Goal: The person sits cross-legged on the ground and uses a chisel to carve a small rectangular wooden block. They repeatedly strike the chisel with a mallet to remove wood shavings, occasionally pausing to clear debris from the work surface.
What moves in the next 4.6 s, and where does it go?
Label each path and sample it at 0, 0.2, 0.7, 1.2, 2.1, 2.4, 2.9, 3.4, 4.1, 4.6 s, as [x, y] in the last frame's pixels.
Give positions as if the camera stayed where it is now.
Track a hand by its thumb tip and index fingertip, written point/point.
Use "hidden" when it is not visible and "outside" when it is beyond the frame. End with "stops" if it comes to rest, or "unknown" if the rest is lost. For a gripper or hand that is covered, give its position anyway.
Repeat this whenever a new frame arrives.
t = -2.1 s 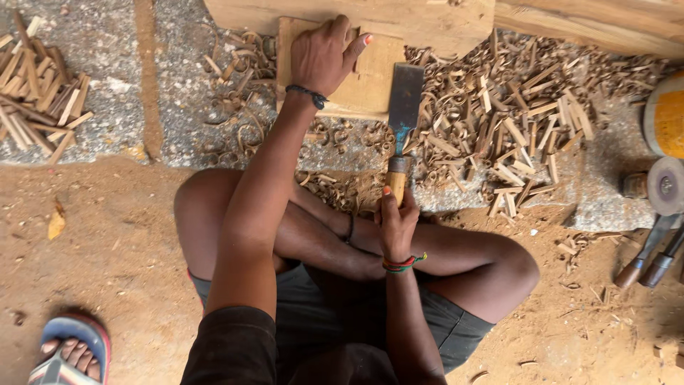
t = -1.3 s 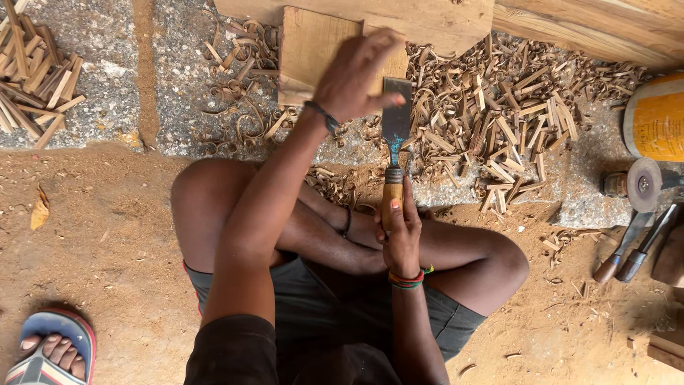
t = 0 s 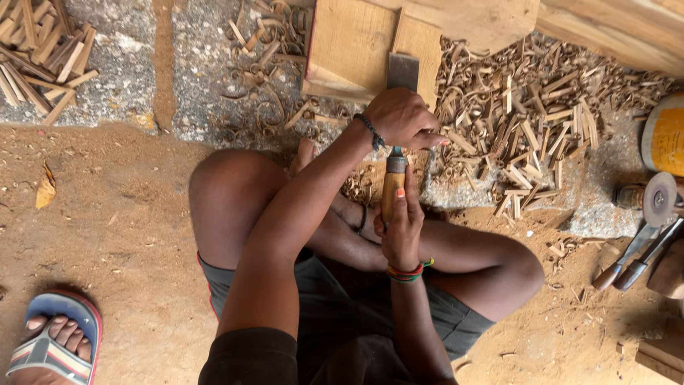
wide chisel with wooden handle: [397, 148] [393, 140] [394, 119] [399, 113] [409, 154] [408, 154] [399, 151] [400, 153] [396, 149] [394, 141]
left hand: [445, 143]/[420, 134] [442, 135]/[409, 128] [449, 114]/[416, 102] [450, 110]/[420, 98] [452, 149]/[430, 142] [451, 147]/[429, 142] [447, 145]/[421, 142] [443, 143]/[416, 140] [435, 133]/[411, 135] [434, 130]/[408, 133]
right hand: [402, 190]/[406, 165] [395, 184]/[402, 158] [393, 159]/[402, 135] [402, 152]/[407, 129] [423, 191]/[420, 167] [424, 191]/[422, 168] [413, 190]/[411, 164] [405, 191]/[409, 166] [402, 188]/[407, 163] [400, 182]/[404, 159]

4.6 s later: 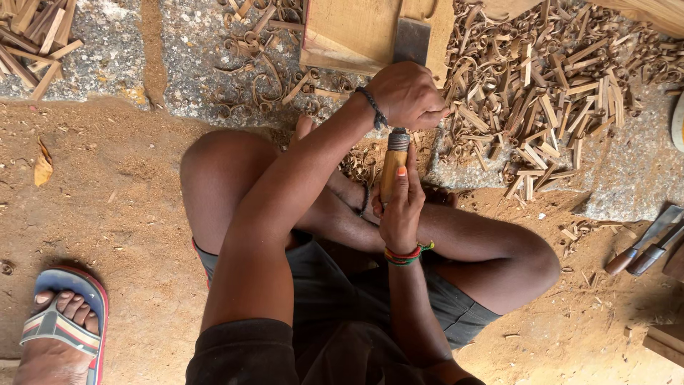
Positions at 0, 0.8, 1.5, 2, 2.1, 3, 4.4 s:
wide chisel with wooden handle: [401, 124] [404, 101] [446, 102] [450, 149] [448, 143] [431, 141] [407, 125]
small thin wooden stick: [402, 7] [402, 7] [402, 7] outside outside [414, 1] outside
left hand: [444, 111]/[415, 114] [452, 93]/[421, 90] [483, 115]/[469, 105] [394, 43]/outside [390, 38]/[390, 3] [415, 37]/outside [453, 115]/[420, 111]
right hand: [405, 168]/[410, 144] [406, 138]/[413, 110] [456, 147]/[451, 120] [434, 202]/[451, 174] [432, 197]/[452, 169] [428, 193]/[440, 164] [410, 170]/[415, 143]

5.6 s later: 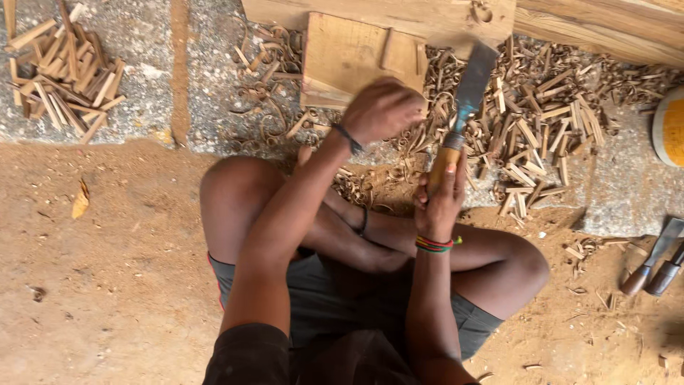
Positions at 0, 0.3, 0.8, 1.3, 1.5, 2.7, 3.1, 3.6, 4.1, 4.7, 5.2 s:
wide chisel with wooden handle: [460, 123] [450, 159] [420, 168] [418, 156] [416, 156] [407, 133] [405, 133] [458, 177] [442, 172] [443, 176] [439, 167]
small thin wooden stick: [386, 48] [386, 48] [394, 50] [401, 51] [401, 51] [401, 51] [401, 51] [401, 51] [412, 54] [404, 53] [412, 51]
left hand: [420, 112]/[419, 107] [383, 81]/[381, 56] [393, 82]/[393, 62] [437, 102]/[438, 55] [459, 144]/[451, 128] [450, 125]/[426, 117] [445, 120]/[428, 113] [392, 96]/[386, 63] [410, 76]/[403, 47] [390, 73]/[391, 54] [416, 86]/[411, 41]
right hand: [452, 165]/[464, 145] [443, 202]/[462, 181] [418, 211]/[430, 187] [426, 201]/[431, 178] [428, 196]/[429, 173] [410, 173]/[415, 152] [407, 174]/[409, 154] [455, 222]/[460, 198] [446, 218]/[449, 194] [449, 221]/[448, 197] [445, 212]/[446, 190]

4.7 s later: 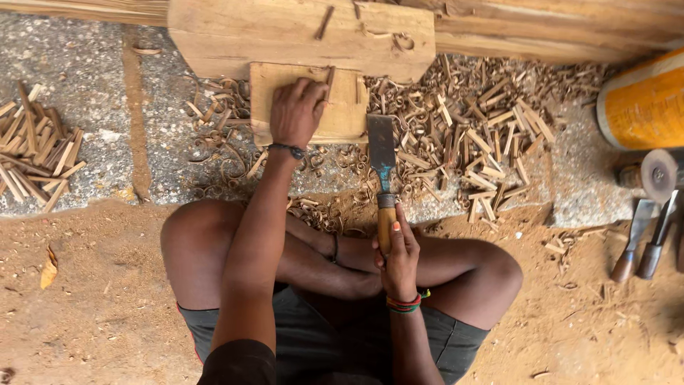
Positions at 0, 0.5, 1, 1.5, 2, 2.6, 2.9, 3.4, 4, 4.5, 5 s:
wide chisel with wooden handle: [385, 183] [379, 176] [362, 175] [360, 173] [360, 169] [356, 169] [355, 163] [364, 139] [363, 158] [358, 154] [355, 137]
left hand: [324, 103]/[322, 87] [348, 110]/[332, 72] [400, 162]/[386, 156] [395, 148]/[382, 151] [394, 141]/[377, 150] [393, 145]/[374, 150] [392, 140]/[374, 145] [406, 119]/[381, 124] [400, 131]/[381, 136] [395, 125]/[373, 132] [395, 110]/[383, 114]
right hand: [397, 223]/[396, 203] [391, 216]/[392, 196] [379, 210]/[378, 190] [379, 208]/[376, 189] [378, 203]/[376, 183] [369, 202]/[370, 183] [368, 196]/[368, 178] [377, 174]/[377, 157] [382, 193]/[380, 173] [374, 188]/[376, 170] [365, 170]/[367, 154]

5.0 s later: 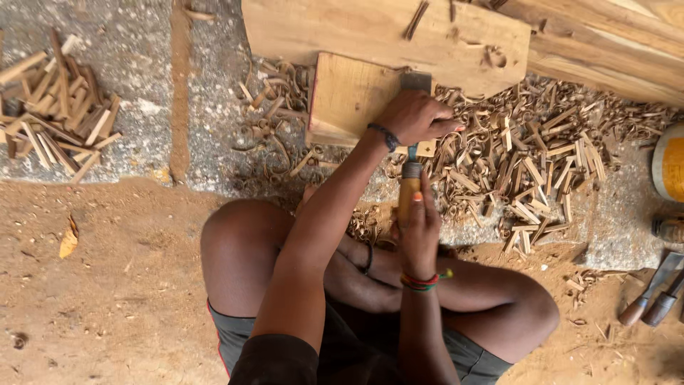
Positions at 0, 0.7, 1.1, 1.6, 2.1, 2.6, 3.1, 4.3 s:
wide chisel with wooden handle: [413, 154] [508, 217] [459, 208] [438, 195] [412, 198] [407, 185] [414, 167] [431, 196]
left hand: [460, 127]/[442, 127] [386, 124]/[381, 94] [400, 120]/[398, 100] [421, 132]/[416, 89] [446, 188]/[423, 182] [436, 170]/[418, 164] [446, 157]/[423, 149] [396, 124]/[397, 90]
right hand: [419, 196]/[421, 174] [493, 261]/[506, 236] [454, 254]/[466, 229] [446, 244]/[449, 218] [428, 240]/[424, 215] [418, 224]/[419, 200] [420, 206]/[420, 183] [431, 247]/[447, 218]

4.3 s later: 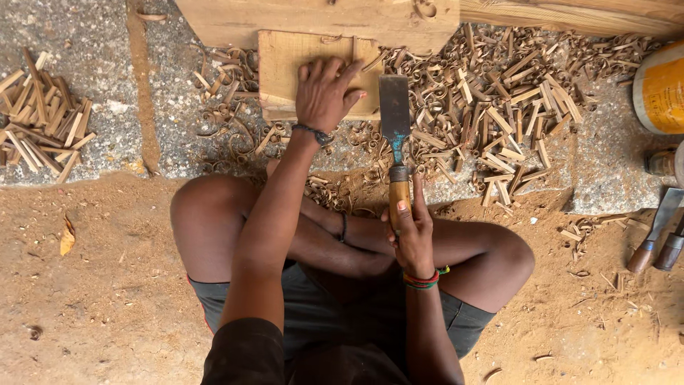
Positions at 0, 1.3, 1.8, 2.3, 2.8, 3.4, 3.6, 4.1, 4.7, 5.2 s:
wide chisel with wooden handle: [398, 154] [381, 152] [378, 150] [375, 139] [384, 122] [557, 173] [529, 166] [443, 204] [369, 220] [379, 190]
small thin wooden stick: [354, 53] [363, 53] [363, 53] [363, 53] [363, 53] [363, 53] [364, 73] [353, 107] hidden hidden
left hand: [362, 94]/[357, 60] [424, 136]/[413, 139] [421, 131]/[402, 131] [420, 125]/[409, 119] [425, 107]/[406, 103] [373, 89]/[348, 59] [369, 75]/[359, 76] [324, 106]/[323, 103] [19, 142]/outside [141, 211]/[114, 197]
right hand: [401, 202]/[417, 175] [398, 192]/[396, 168] [389, 188]/[392, 167] [383, 176]/[388, 153] [397, 161]/[394, 140] [530, 213]/[550, 194] [513, 212]/[529, 189] [442, 252]/[452, 223] [373, 274]/[387, 239] [376, 240]/[392, 208]

